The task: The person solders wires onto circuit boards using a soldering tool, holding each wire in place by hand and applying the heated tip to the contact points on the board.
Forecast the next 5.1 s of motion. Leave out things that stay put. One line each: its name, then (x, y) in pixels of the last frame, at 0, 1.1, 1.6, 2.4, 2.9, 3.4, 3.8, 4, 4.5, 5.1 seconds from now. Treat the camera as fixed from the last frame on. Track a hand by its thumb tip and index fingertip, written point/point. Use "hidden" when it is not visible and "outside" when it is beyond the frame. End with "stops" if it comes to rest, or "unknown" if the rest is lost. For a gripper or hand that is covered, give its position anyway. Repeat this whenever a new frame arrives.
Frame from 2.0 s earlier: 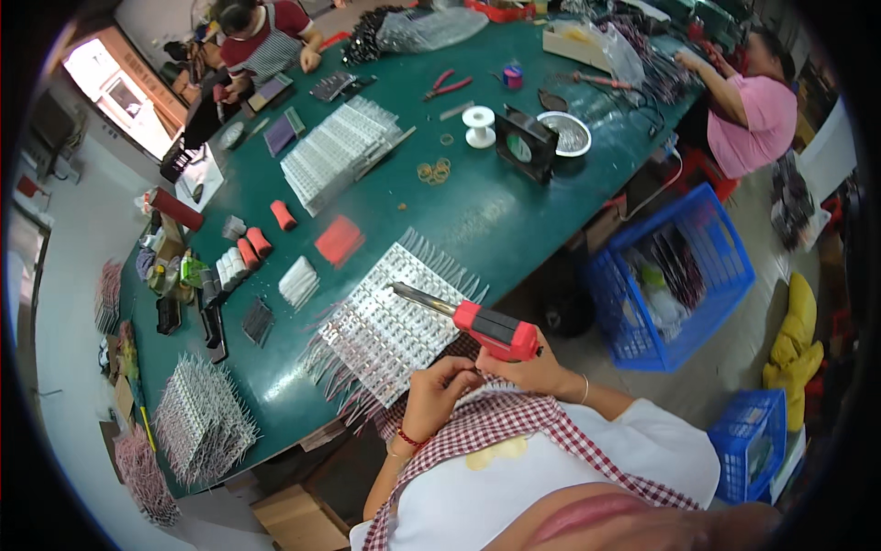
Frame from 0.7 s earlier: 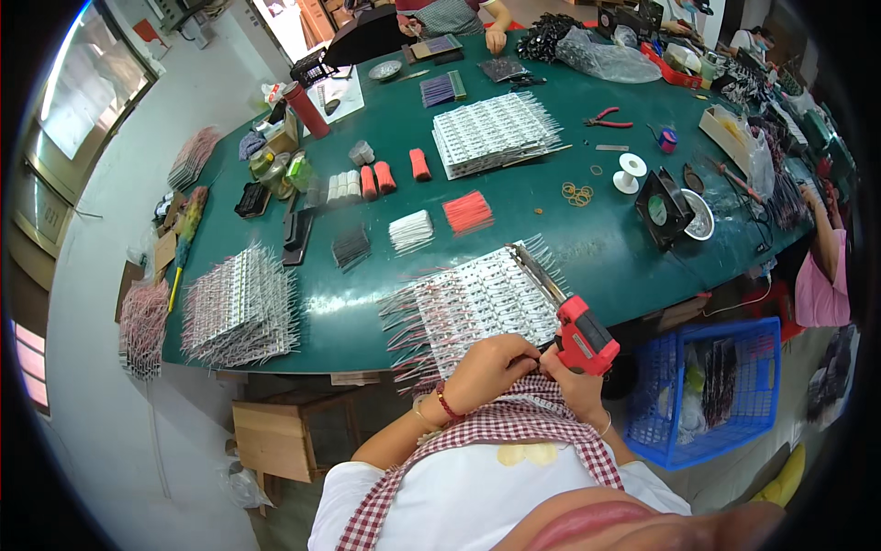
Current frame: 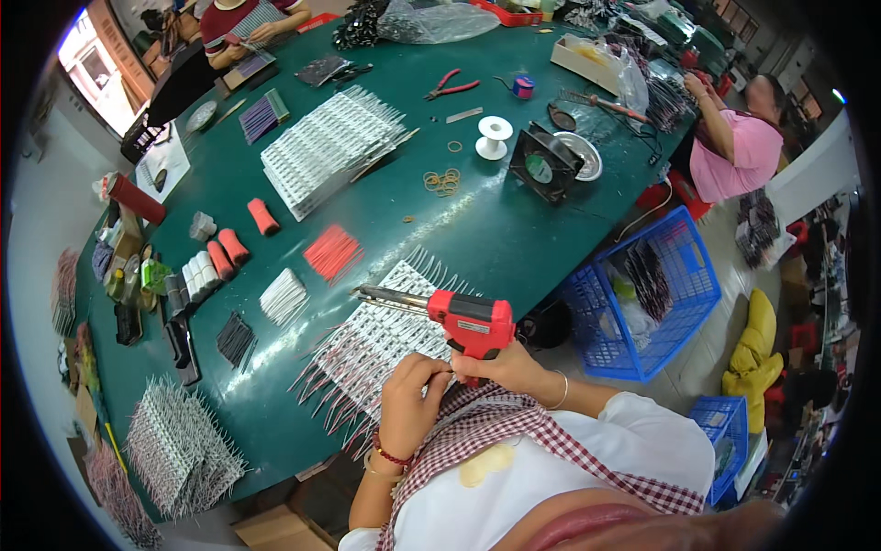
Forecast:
red soldering gun: (468, 320) (514, 337) (512, 342) (510, 352) (515, 349) (529, 351) (519, 360) (517, 365) (507, 353) (496, 315)
left hand: (446, 374)/(445, 370) (365, 363)/(376, 347) (364, 359)/(376, 343) (368, 357)/(379, 342) (369, 357)/(378, 344) (374, 361)/(382, 350) (380, 365)/(386, 353) (382, 365)/(387, 353) (385, 372)/(387, 359) (384, 364)/(387, 353)
right hand: (454, 362)/(451, 345) (500, 368)/(494, 350) (499, 376)/(497, 373) (491, 388)/(489, 375) (496, 385)/(494, 373) (510, 387)/(505, 380) (502, 395)/(501, 384) (501, 396)/(502, 387) (495, 384)/(497, 373) (482, 340)/(469, 327)

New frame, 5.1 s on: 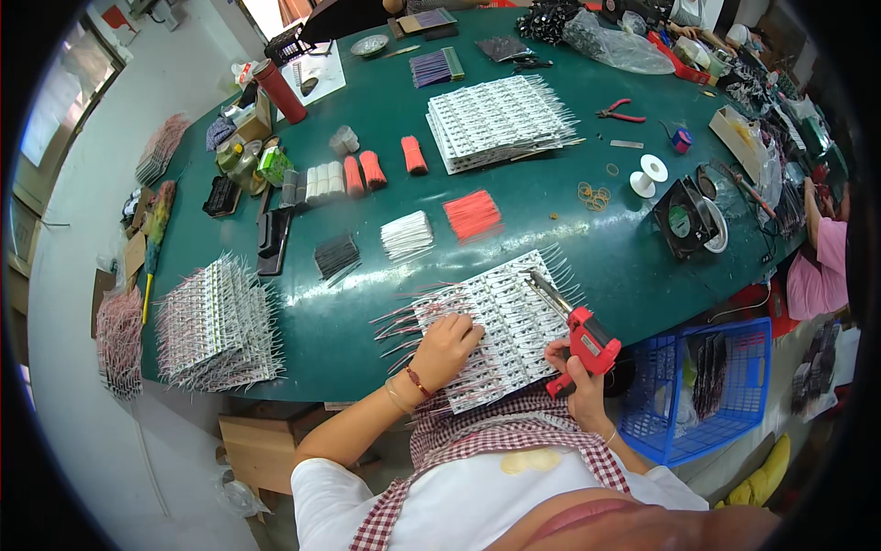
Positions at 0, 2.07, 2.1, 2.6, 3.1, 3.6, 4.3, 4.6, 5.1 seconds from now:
red soldering gun: (591, 340) (600, 386) (599, 387) (588, 392) (591, 394) (595, 394) (601, 393) (596, 402) (596, 407)
left hand: (470, 342)/(478, 334) (471, 348)/(481, 336) (471, 350)/(482, 338) (472, 353)/(484, 342) (477, 351)/(485, 343) (477, 353)/(485, 343) (474, 354)/(486, 341) (476, 363)/(490, 350) (478, 361)/(491, 350)
right hand: (571, 357)/(562, 341) (575, 411)/(572, 400) (574, 411)/(573, 400) (565, 416)/(567, 409) (563, 417)/(567, 412) (563, 418)/(568, 409) (573, 419)/(568, 410) (570, 425)/(567, 416) (567, 432)/(569, 422)

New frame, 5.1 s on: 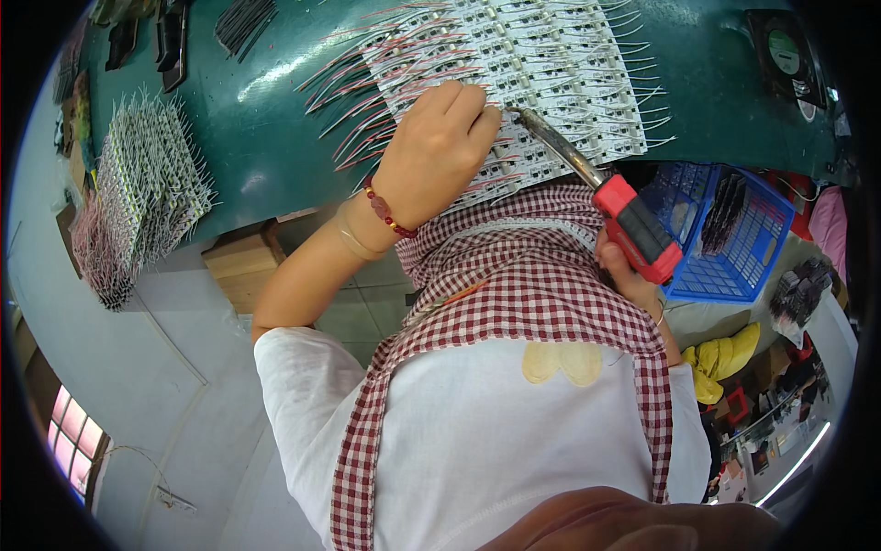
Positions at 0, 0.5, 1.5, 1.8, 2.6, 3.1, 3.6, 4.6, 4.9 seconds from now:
red soldering gun: (635, 226) (634, 225) (647, 228) (651, 238) (648, 241) (645, 254) (647, 255) (647, 267) (640, 266)
left hand: (477, 128)/(498, 112) (471, 133)/(493, 114) (476, 131)/(495, 112) (483, 146)/(501, 127) (481, 151)/(502, 132) (493, 157)/(508, 147) (494, 161)/(509, 147) (493, 175)/(510, 163) (495, 175)/(511, 163)
right hand: (593, 249)/(597, 234) (592, 248)/(597, 235) (603, 246)/(605, 228) (606, 256)/(608, 238) (604, 259)/(609, 244) (605, 272)/(609, 257) (606, 273)/(609, 259) (608, 283)/(613, 269) (606, 281)/(612, 268)

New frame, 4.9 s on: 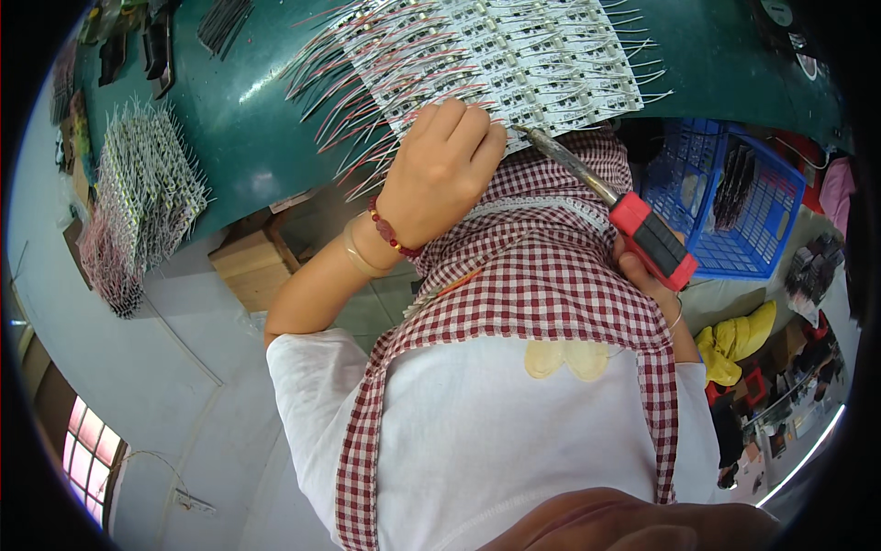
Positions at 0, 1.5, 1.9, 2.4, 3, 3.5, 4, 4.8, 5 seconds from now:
red soldering gun: (650, 238) (706, 205) (723, 197) (719, 207) (664, 234) (653, 232) (652, 237) (736, 82) (711, 54)
left hand: (485, 146)/(500, 132) (299, 27)/(291, 16) (249, 24)/(242, 22) (299, 29)/(312, 16) (484, 163)/(510, 143) (483, 159)/(508, 142) (486, 157)/(509, 140) outside outside
right hand: (614, 255)/(620, 241) (679, 228)/(668, 183) (701, 215)/(686, 173) (694, 226)/(680, 179) (632, 256)/(629, 243) (616, 248)/(623, 241) (616, 248)/(624, 238) (728, 98)/(692, 62) (700, 71)/(668, 41)

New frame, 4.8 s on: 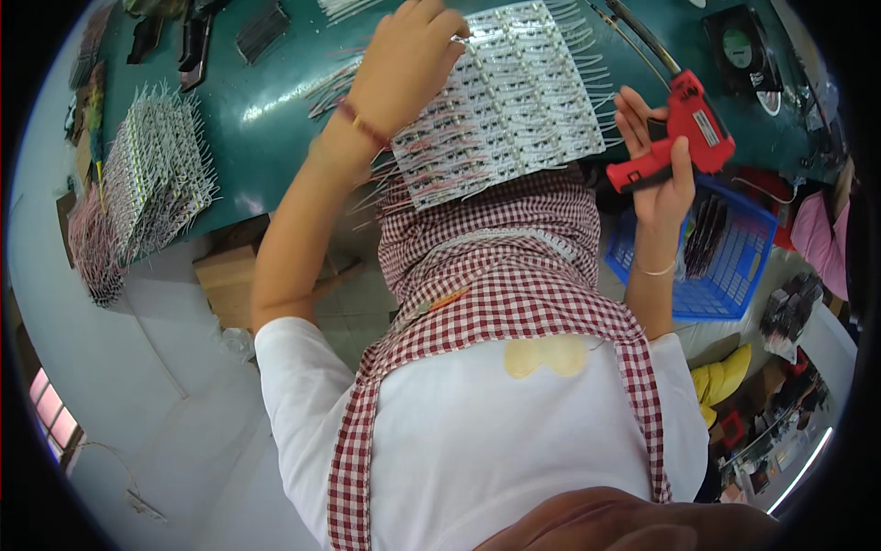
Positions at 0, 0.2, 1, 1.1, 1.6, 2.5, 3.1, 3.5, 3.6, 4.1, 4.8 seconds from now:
red soldering gun: (692, 124) (671, 102) (675, 123) (678, 123) (657, 129) (664, 128) (668, 128) stops
white circuit board panel with wires: (491, 106) (481, 104) (467, 116) stops
left hand: (466, 51)/(467, 38) (479, 14)/(475, 9) (361, 18)/(352, 23) (399, 12)/(390, 10) (479, 24)/(471, 22) (478, 24)/(474, 20) (402, 43)/(392, 42) (489, 48)/(476, 42) (485, 50)/(472, 45) (407, 64)/(396, 66) (442, 91)/(429, 94)
right hand: (684, 138)/(654, 111) (661, 117)/(635, 94) (651, 138)/(632, 109) (651, 135)/(632, 107) (632, 140)/(623, 118) unknown

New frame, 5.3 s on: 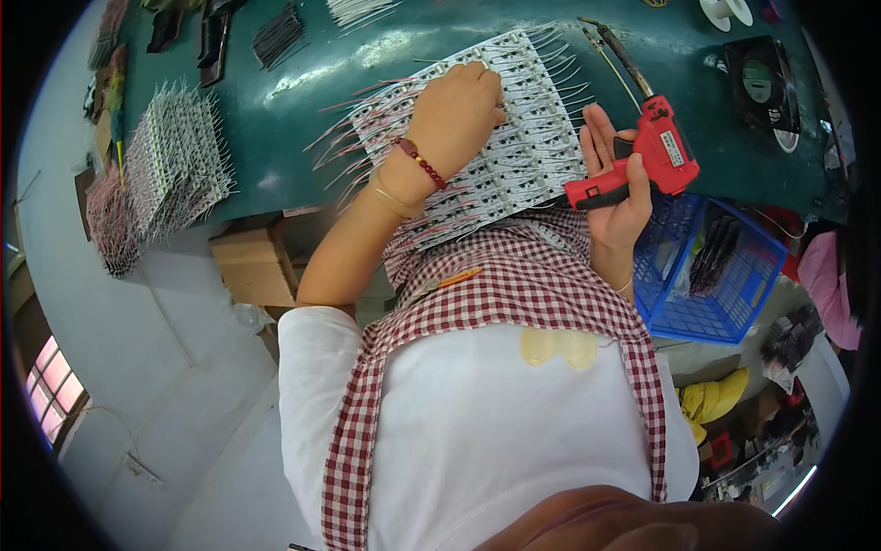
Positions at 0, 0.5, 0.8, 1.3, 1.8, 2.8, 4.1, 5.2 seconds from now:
left hand: (499, 110)/(491, 101) (419, 115)/(410, 118) (502, 127)/(493, 120) (493, 102)/(483, 102) (461, 109)/(455, 106) (512, 139)/(508, 135) (451, 137)/(443, 140) (526, 172)/(520, 165)

